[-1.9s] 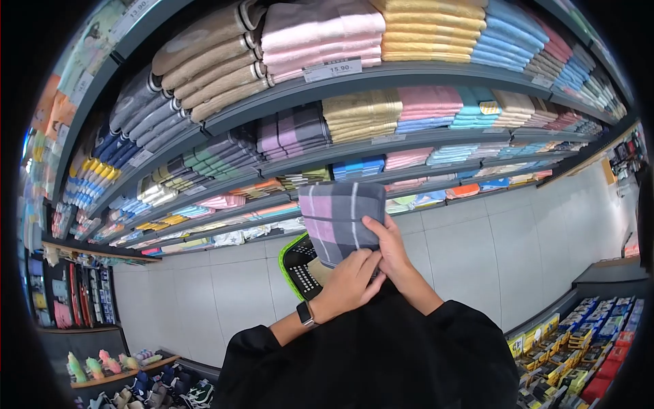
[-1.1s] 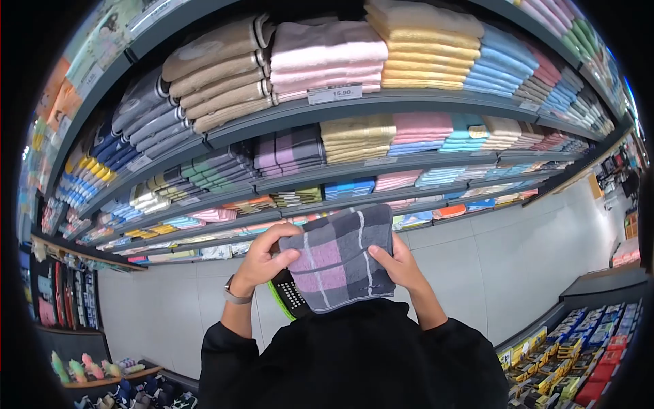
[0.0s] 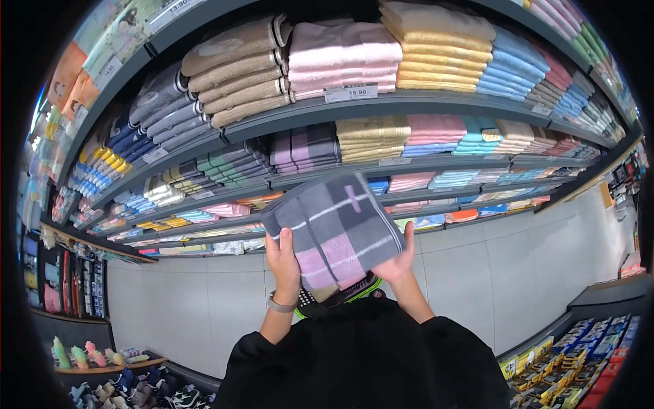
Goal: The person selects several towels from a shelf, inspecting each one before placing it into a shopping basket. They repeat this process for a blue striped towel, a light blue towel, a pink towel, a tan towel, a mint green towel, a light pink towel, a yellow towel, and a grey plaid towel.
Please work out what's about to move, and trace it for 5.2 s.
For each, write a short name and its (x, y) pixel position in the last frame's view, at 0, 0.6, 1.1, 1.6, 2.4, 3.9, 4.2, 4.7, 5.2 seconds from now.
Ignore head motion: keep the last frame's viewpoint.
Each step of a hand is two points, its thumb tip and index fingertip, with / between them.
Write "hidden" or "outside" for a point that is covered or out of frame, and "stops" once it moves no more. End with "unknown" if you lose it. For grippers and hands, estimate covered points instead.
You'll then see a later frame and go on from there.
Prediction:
grey and purple plaid towel: (333, 233) (341, 259) (363, 264) (357, 275) (371, 294) (373, 232) (323, 208) (339, 238) (326, 253)
left hand: (287, 230)/(285, 218) (302, 247)/(314, 239) (327, 240)/(319, 227) (311, 251)/(307, 245) (325, 163)/(320, 144) (338, 225)/(353, 224) (335, 246)/(332, 219) (293, 269)/(289, 261) (303, 265)/(306, 254)
right hand: (412, 221)/(369, 216) (360, 262)/(353, 239) (381, 257)/(379, 239) (380, 262)/(374, 250) (394, 290)/(391, 285) (397, 227)/(386, 225) (374, 236)/(361, 231) (363, 250)/(351, 241) (356, 254)/(350, 250)

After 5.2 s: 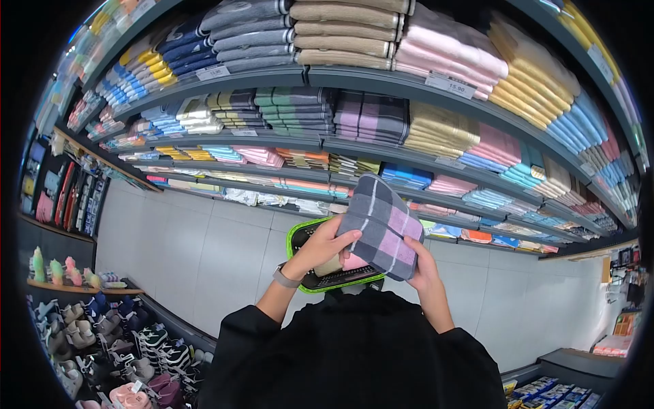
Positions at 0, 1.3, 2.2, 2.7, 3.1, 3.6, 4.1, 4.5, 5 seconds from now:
grey and purple plaid towel: (380, 228) (439, 229) (430, 231) (434, 224) (413, 202) (407, 240) (400, 229) (436, 234) (430, 241)
left hand: (360, 233)/(362, 223) (352, 113)/(348, 114) (348, 127)/(340, 119) (413, 185)/(420, 195) (382, 203)/(379, 188) (364, 235)/(368, 220) (366, 251)/(361, 225) (447, 294)/(459, 270) (398, 226)/(390, 202)
right hand: (407, 238)/(397, 232) (460, 243)/(452, 235) (436, 264)/(448, 240) (455, 243)/(444, 232) (477, 233)/(445, 217) (436, 245)/(429, 228) (435, 241)/(432, 220) (445, 240)/(436, 226) (455, 237)/(437, 224)

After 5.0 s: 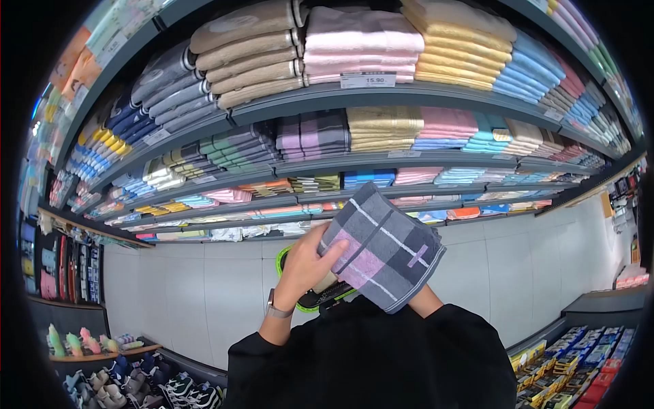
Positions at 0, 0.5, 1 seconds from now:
grey and purple plaid towel: (382, 246) (369, 248) (394, 239)
left hand: (340, 242)/(329, 220) (332, 237)/(328, 229) (340, 161)/(332, 141)
right hand: (411, 234)/(392, 225) (415, 235)/(388, 229) (424, 245)/(413, 236)

